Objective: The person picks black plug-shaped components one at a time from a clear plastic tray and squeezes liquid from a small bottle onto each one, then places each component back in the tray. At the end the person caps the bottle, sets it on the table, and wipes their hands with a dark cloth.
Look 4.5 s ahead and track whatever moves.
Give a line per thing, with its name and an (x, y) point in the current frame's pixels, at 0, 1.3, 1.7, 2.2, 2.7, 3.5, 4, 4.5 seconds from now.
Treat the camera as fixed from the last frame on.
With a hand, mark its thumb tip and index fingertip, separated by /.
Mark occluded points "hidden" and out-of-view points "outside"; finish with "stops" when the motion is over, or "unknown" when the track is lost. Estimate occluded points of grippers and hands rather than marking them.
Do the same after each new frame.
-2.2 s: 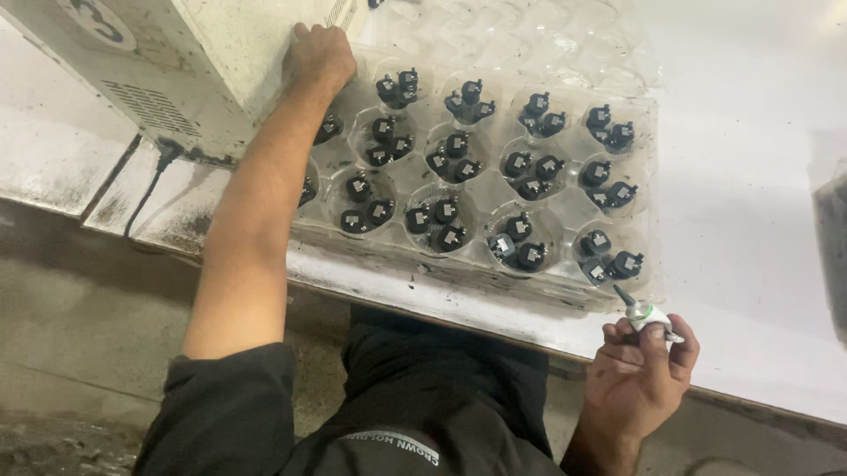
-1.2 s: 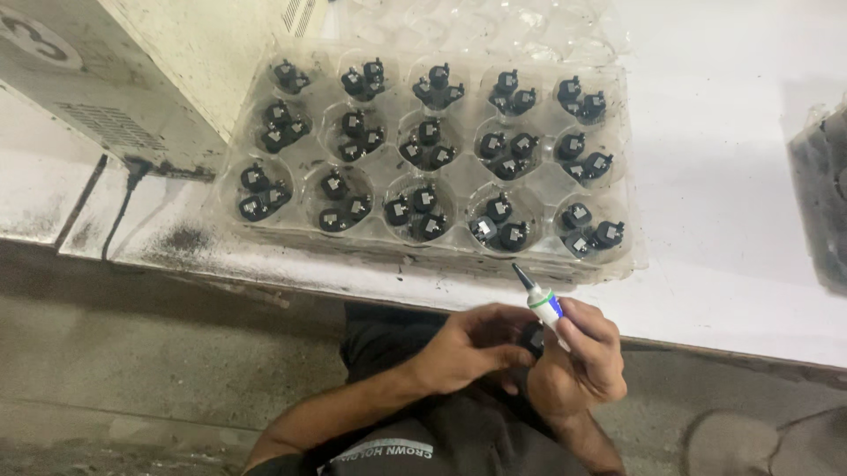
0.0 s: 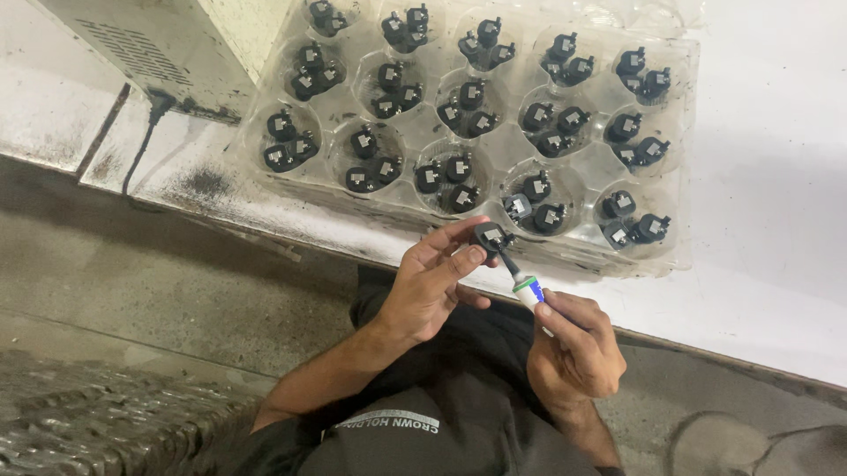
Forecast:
black plug-shaped component: (491, 238) (491, 256) (485, 253) (340, 1) outside outside stops
small white glue bottle: (528, 291) (528, 288) (522, 295) (558, 278) (567, 267) (540, 258) (545, 259) (513, 277)
left hand: (472, 254)/(484, 222) (470, 259)/(472, 260) (459, 246)/(463, 257) (354, 4)/outside unknown
right hand: (539, 306)/(543, 303) (538, 301)/(540, 301) (529, 305)/(534, 303) (565, 294)/(577, 287) (570, 280)/(580, 276) (546, 272)/(554, 267) (552, 271)/(559, 266) (524, 289)/(534, 285)

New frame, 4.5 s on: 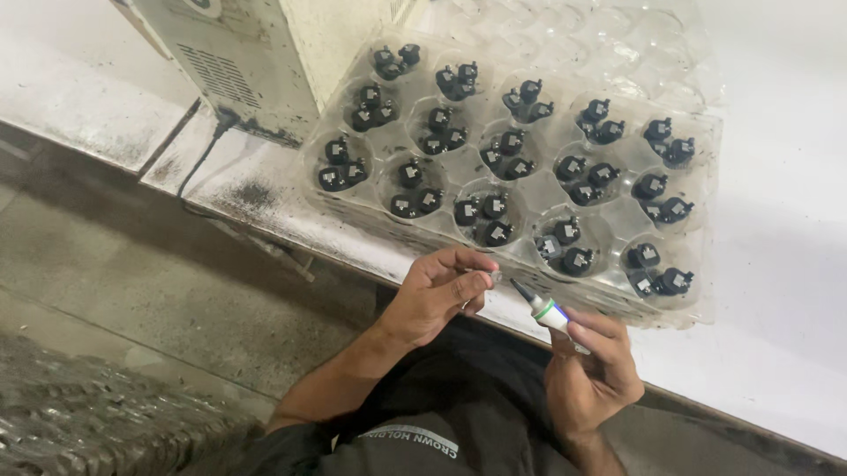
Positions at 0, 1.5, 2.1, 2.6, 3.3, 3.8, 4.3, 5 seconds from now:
small white glue bottle: (552, 316) (529, 312) (526, 306) (519, 309) (506, 288) (521, 306) (524, 308) (546, 308)
clear bottle cap: (492, 276) (499, 288) (493, 288) (500, 278) (501, 260) (511, 288) (514, 298) (539, 287)
left hand: (477, 279)/(488, 268) (533, 316)/(527, 283) (543, 316)/(542, 280) (528, 327)/(535, 302) (490, 298)/(495, 291) (520, 317)/(520, 313) (525, 318)/(533, 308) (543, 318)/(536, 304)
right hand: (561, 329)/(573, 325) (544, 330)/(541, 308) (536, 326)/(542, 310) (530, 341)/(540, 325) (527, 318)/(540, 296) (534, 326)/(539, 314) (533, 325)/(542, 313) (551, 323)/(556, 313)

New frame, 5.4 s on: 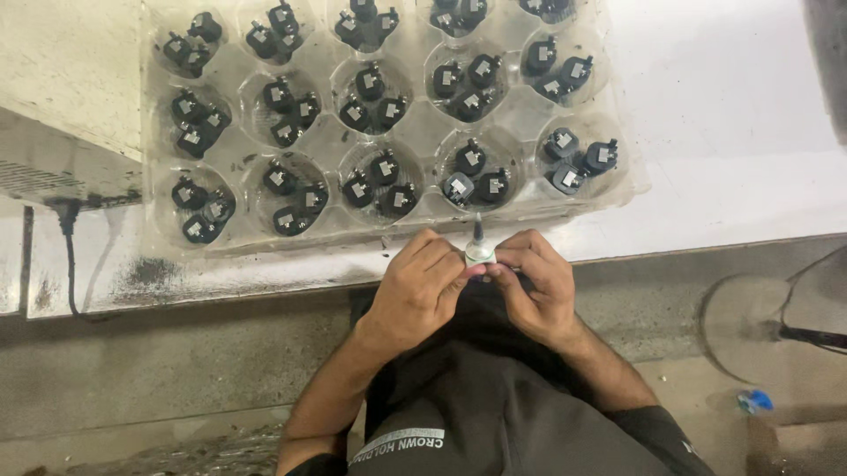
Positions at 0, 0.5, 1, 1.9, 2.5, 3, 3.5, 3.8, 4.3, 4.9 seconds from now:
small white glue bottle: (479, 254) (467, 245) (457, 243) (478, 246) (433, 231) (438, 232) (446, 240) (453, 249) (456, 238) (129, 262)
clear bottle cap: (478, 227) (451, 215) (416, 212) (459, 249) (378, 206) (398, 202) (415, 212) (432, 231) (438, 237) (90, 252)
left hand: (480, 273)/(465, 269) (463, 255)/(454, 241) (447, 243)/(440, 230) (473, 277)/(453, 244) (413, 242)/(412, 215) (424, 243)/(424, 225) (440, 256)/(432, 232) (443, 274)/(434, 245) (447, 271)/(427, 246) (118, 237)/(113, 247)
right hand: (493, 263)/(494, 257) (483, 258)/(484, 247) (483, 287)/(462, 273) (490, 254)/(486, 232) (550, 233)/(493, 210) (470, 273)/(443, 263) (469, 272)/(461, 242) (468, 270)/(453, 239) (461, 258)/(459, 239) (442, 269)/(429, 257)

